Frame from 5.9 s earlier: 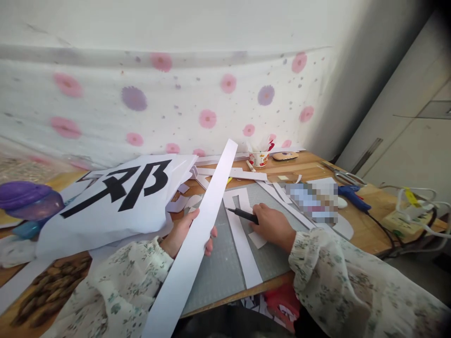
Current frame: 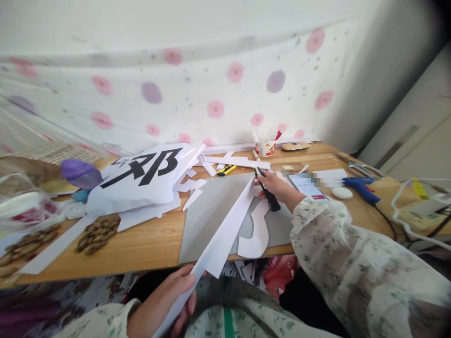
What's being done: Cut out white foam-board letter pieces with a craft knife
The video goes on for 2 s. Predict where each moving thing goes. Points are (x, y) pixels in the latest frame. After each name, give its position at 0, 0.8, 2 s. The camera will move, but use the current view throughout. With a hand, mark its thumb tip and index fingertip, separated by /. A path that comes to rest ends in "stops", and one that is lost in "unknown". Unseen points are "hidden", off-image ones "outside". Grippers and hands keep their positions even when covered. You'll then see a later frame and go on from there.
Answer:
left hand: (199, 270)/(203, 281) (201, 273)/(200, 285) (202, 274)/(202, 291)

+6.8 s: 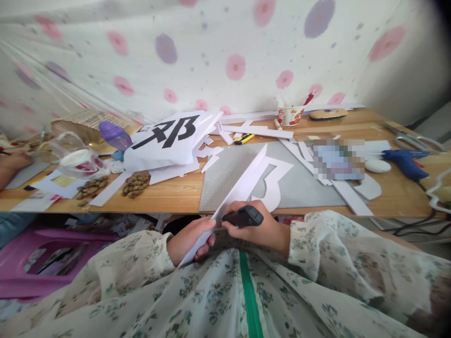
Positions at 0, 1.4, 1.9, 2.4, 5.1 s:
long white foam-board strip: (227, 204) (211, 192) (205, 176) (229, 199) (187, 115)
black craft knife: (243, 218) (261, 179) (270, 159) hidden (264, 153)
left hand: (219, 218)/(217, 233) (197, 197)/(221, 210) (199, 164)/(222, 173) (226, 180)/(260, 201) (221, 178)/(224, 178)
right hand: (228, 225)/(228, 223) (263, 173)/(253, 166) (279, 161)/(278, 152) (252, 162)/(237, 149) unknown

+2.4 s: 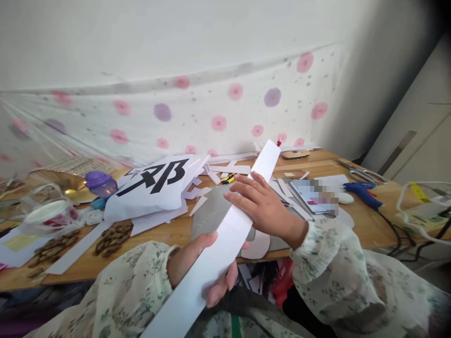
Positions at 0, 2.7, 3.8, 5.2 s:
long white foam-board strip: (220, 249) (183, 166) stops
black craft knife: hidden (249, 197) (255, 196) (274, 209)
short white foam-board strip: hidden (247, 209) (204, 170) (226, 271)
left hand: (216, 230)/(250, 249) (211, 224)/(214, 224) (228, 189)/(227, 190) (258, 278)/(261, 262)

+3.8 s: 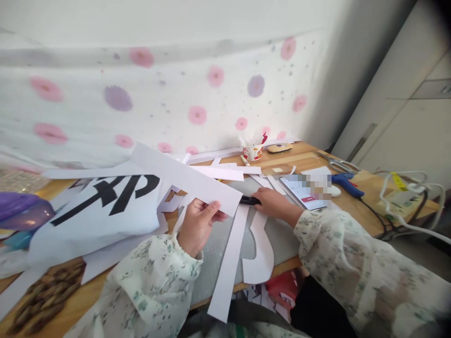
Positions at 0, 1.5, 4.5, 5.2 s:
black craft knife: (250, 200) (286, 224) (272, 210) (272, 219)
short white foam-board strip: (187, 180) outside (230, 216) (212, 244)
left hand: (222, 201)/(218, 201) (286, 337)/(275, 293) (226, 215)/(240, 209) (212, 205)/(244, 213)
right hand: (256, 205)/(254, 203) (269, 238)/(264, 216) (287, 238)/(273, 230) (275, 214)/(260, 221)

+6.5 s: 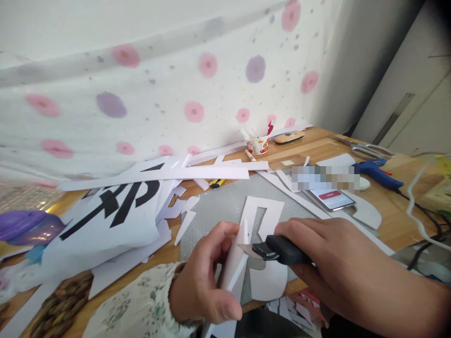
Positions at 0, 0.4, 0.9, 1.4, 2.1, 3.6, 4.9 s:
black craft knife: (282, 251) (281, 247) (279, 234) (274, 217) (274, 238) (277, 215) (280, 316)
short white foam-board strip: (233, 268) (234, 272) (236, 270) (212, 275) (224, 277) (222, 268) outside
left hand: (239, 328)/(253, 238) (243, 327)/(250, 243) outside/(255, 250) (208, 281)/(239, 235) (230, 307)/(248, 242) (237, 287)/(239, 226) outside/(237, 293)
right hand: (289, 258)/(285, 256) (293, 251)/(287, 252) (285, 238)/(283, 241) (271, 219)/(280, 221) (286, 244)/(284, 247) (259, 238)/(266, 239) (294, 294)/(281, 296)

